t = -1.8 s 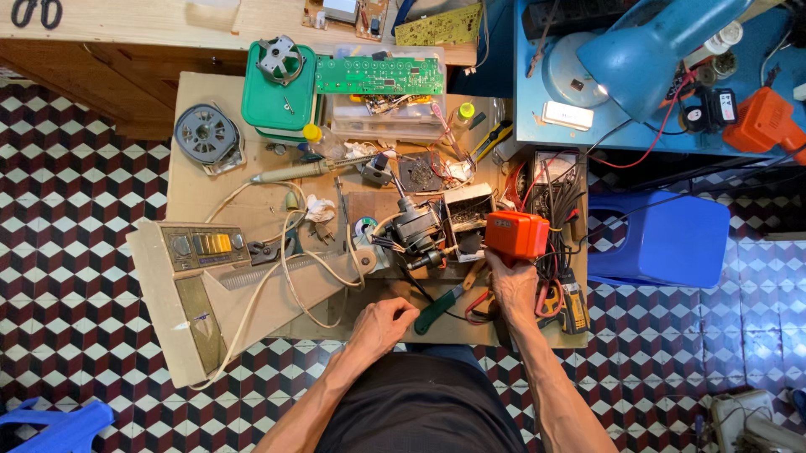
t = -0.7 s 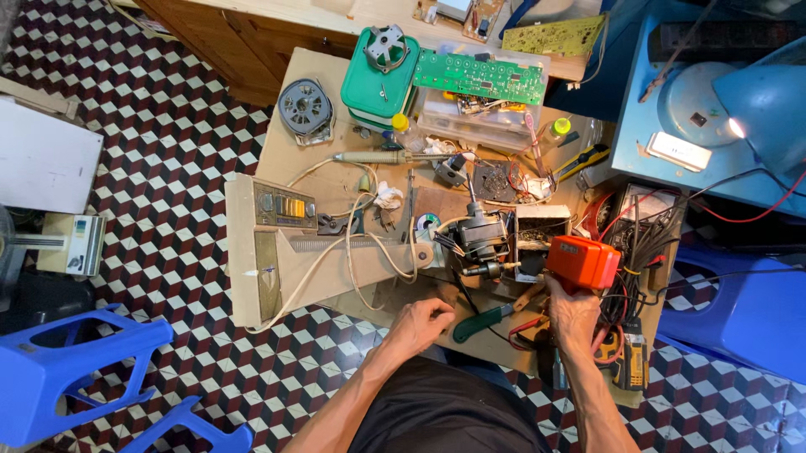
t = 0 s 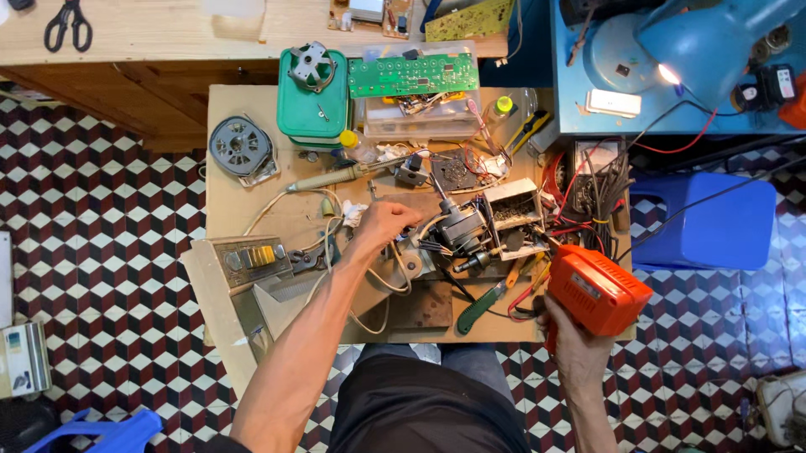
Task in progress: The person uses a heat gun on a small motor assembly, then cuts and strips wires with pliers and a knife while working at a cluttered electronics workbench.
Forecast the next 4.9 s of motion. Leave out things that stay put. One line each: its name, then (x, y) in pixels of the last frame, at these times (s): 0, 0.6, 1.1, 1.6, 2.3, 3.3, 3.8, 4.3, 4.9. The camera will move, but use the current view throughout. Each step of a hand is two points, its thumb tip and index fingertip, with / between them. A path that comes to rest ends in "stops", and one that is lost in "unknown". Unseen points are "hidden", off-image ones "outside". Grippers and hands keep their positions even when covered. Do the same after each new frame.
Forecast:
orange soldering gun: (596, 291) (572, 319) (545, 319) (553, 324) (545, 323) (535, 314) stops
left hand: (417, 217)/(414, 220) (408, 213)/(409, 208) (415, 248)/(411, 237) (351, 218)/(358, 205) (442, 249)/(440, 243) (441, 249)/(436, 250) (443, 249)/(440, 246) stops
right hand: (550, 301)/(562, 289) (527, 323)/(532, 313) (506, 325)/(507, 317) (513, 329)/(514, 319) (503, 330)/(505, 321) (497, 319)/(498, 314) stops

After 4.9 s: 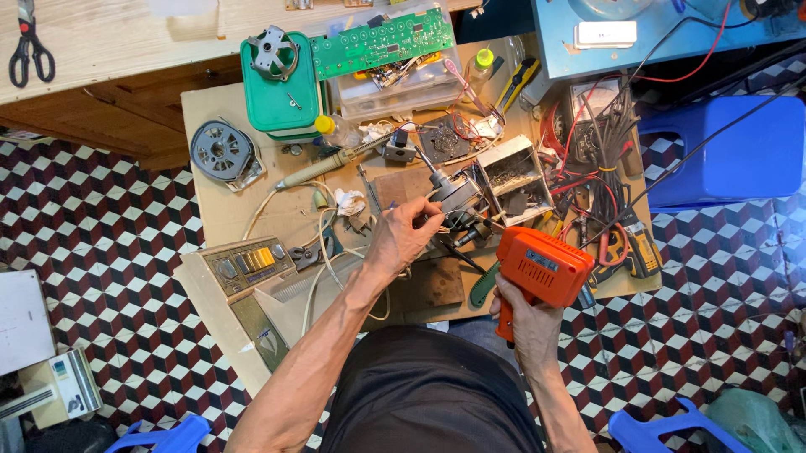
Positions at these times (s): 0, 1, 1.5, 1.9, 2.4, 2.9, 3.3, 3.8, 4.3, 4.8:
left hand: (440, 218)/(437, 215) (443, 218)/(438, 212) (446, 218)/(442, 213) (446, 217)/(444, 212) (451, 218)/(448, 217) (452, 218)/(449, 217) (452, 215)/(448, 214) (449, 211)/(445, 212) (457, 230)/(451, 224) (456, 228)/(453, 226)

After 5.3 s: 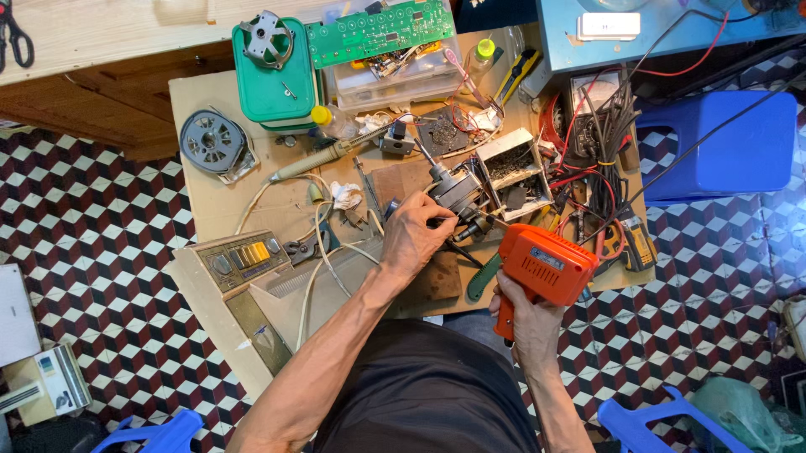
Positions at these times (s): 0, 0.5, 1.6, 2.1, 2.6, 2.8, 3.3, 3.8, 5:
orange soldering gun: (547, 266) (547, 265) (551, 272) (566, 275) (779, 207) outside outside hidden hidden
left hand: (454, 222)/(451, 219) (455, 221)/(451, 217) (455, 217)/(451, 213) (452, 216)/(448, 211) (388, 182)/(392, 171) (380, 178)/(377, 168) (436, 177)/(413, 155) (444, 219)/(436, 207) (449, 217)/(433, 234)
right hand: (504, 277)/(507, 269) (505, 277)/(507, 269) (508, 284)/(510, 276) (514, 282)/(515, 273) (734, 203)/(707, 202) (775, 133)/(751, 138) outside (760, 84)/(738, 102) (515, 170)/(507, 164)

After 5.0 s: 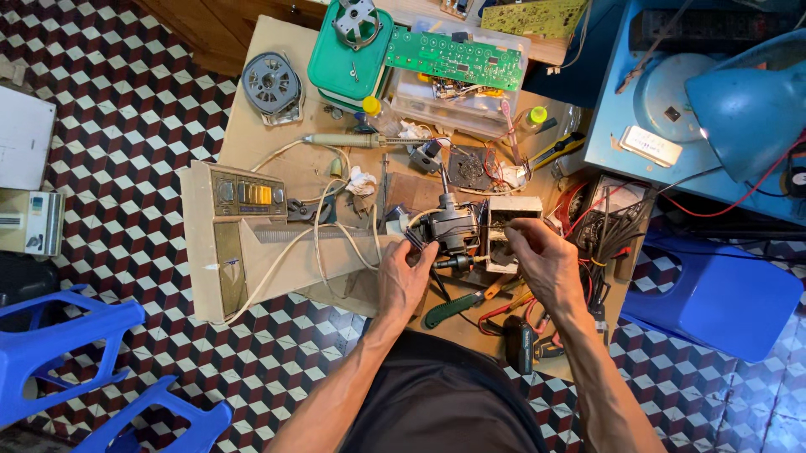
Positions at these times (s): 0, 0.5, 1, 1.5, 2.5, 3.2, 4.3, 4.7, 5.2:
left hand: (437, 247)/(418, 255) (435, 253)/(418, 259) (433, 261)/(420, 265) (502, 220)/(500, 208) (435, 206)/(425, 206) (414, 233)/(410, 226) (424, 236)/(413, 224) (492, 218)/(498, 208) (494, 220)/(494, 215)
right hand: (511, 236)/(508, 228) (508, 222)/(502, 223) (502, 214)/(493, 214) (503, 214)/(497, 220) (506, 221)/(503, 219) (497, 220)/(489, 215) (497, 228)/(491, 223) stops

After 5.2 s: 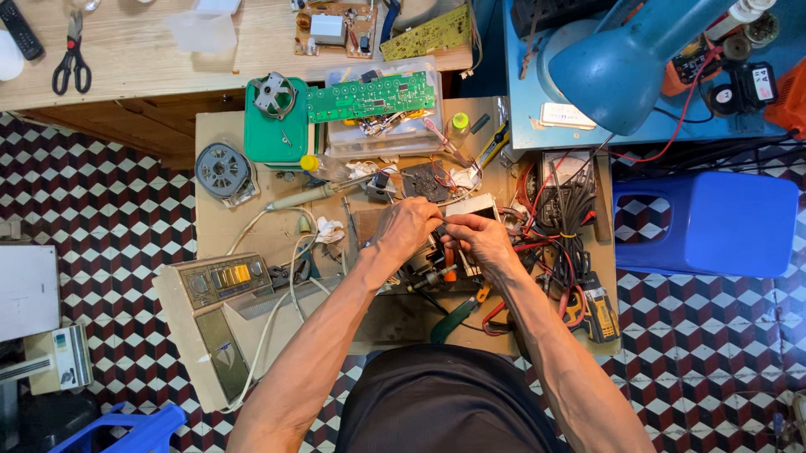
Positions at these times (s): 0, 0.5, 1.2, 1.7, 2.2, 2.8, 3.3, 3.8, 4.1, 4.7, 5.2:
red-handled scissors: (570, 303) (570, 303) (570, 303) (557, 308) (568, 348) (498, 342) (480, 311) (478, 316) (536, 317) stops
bundle of black heat-shrink tubing: (569, 214) (569, 214) (569, 214) (569, 214) (569, 214) (569, 214) (569, 214) (569, 214) (569, 214) (584, 216) (656, 236)
left hand: (439, 222)/(438, 218) (442, 223)/(437, 218) (448, 234)/(446, 233) (451, 232)/(449, 231) (449, 232)/(448, 233) (455, 239)/(453, 238) (465, 260)/(464, 256) (459, 257)/(456, 255) (447, 233)/(449, 228) (479, 239)/(475, 226) (481, 244)/(478, 222)
right hand: (450, 226)/(446, 221) (473, 218)/(465, 208) (615, 297)/(608, 289) (555, 314)/(577, 308) (573, 354)/(564, 364) (477, 347)/(485, 355) (459, 309)/(467, 321) (467, 321)/(477, 329) (527, 331)/(557, 318) (598, 210)/(612, 201) (679, 239)/(674, 231)

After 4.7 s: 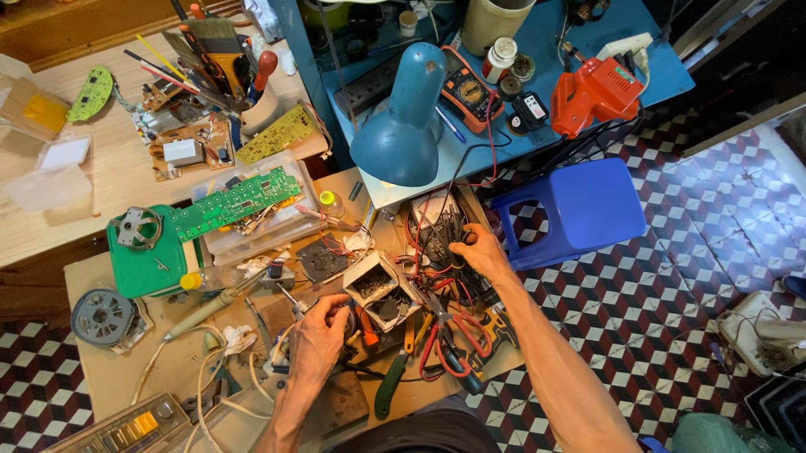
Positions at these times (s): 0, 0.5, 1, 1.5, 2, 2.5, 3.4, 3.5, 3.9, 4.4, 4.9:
bundle of black heat-shrink tubing: (448, 249) (466, 261) (376, 308) (379, 313) (397, 310) (395, 305) (401, 307) (396, 312) (385, 334) (394, 340) (401, 345)
left hand: (345, 307)/(342, 296) (343, 312)/(337, 293) (363, 267)/(363, 254) (349, 267)/(360, 264) (378, 316)/(393, 318) (378, 319)/(385, 304) (349, 312)/(363, 303) (353, 308)/(364, 299) (375, 286)/(380, 272) (379, 293)/(383, 282) (374, 303)/(383, 288)
right hand: (456, 242)/(466, 229) (482, 257)/(481, 251) (400, 281)/(401, 283) (392, 284)/(397, 287) (431, 264)/(424, 263) (397, 285)/(393, 285) (404, 295)/(400, 290) (400, 302)/(395, 291) (387, 332)/(372, 315) (397, 329)/(383, 330) (410, 328)/(383, 341)

